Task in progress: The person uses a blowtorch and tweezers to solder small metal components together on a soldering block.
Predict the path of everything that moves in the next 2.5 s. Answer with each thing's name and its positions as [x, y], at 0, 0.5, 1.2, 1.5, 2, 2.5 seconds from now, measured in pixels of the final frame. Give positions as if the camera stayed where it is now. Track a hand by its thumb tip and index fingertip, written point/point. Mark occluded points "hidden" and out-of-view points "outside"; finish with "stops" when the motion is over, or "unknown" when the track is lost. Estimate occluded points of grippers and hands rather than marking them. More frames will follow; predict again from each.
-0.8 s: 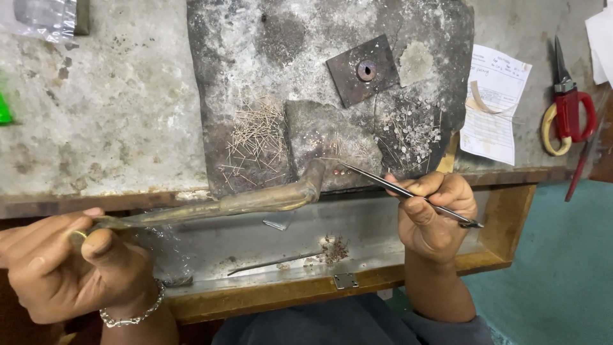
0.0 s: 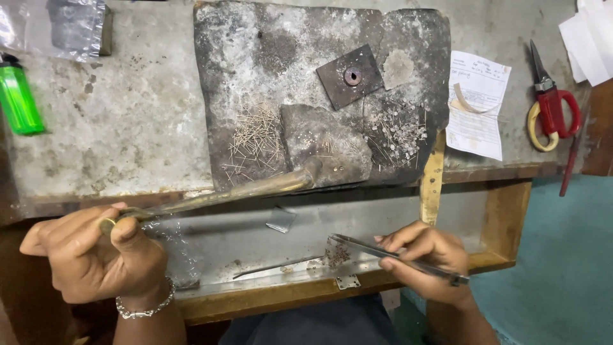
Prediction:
brass blowtorch: [213, 199] [208, 200] [212, 202] [231, 197] [237, 198] [237, 203]
metal tweezers: [398, 259] [417, 197] [424, 188] [418, 184] [410, 188] [410, 191]
left hand: [117, 211]/[112, 218] [101, 212]/[107, 219] [123, 221]/[110, 222] [143, 211]/[131, 207] [153, 210]/[142, 205] [150, 218]/[137, 211]
right hand: [382, 264]/[400, 261] [404, 195]/[430, 199] [412, 194]/[438, 188] [411, 190]/[433, 187] [409, 194]/[427, 191] [409, 198]/[426, 193]

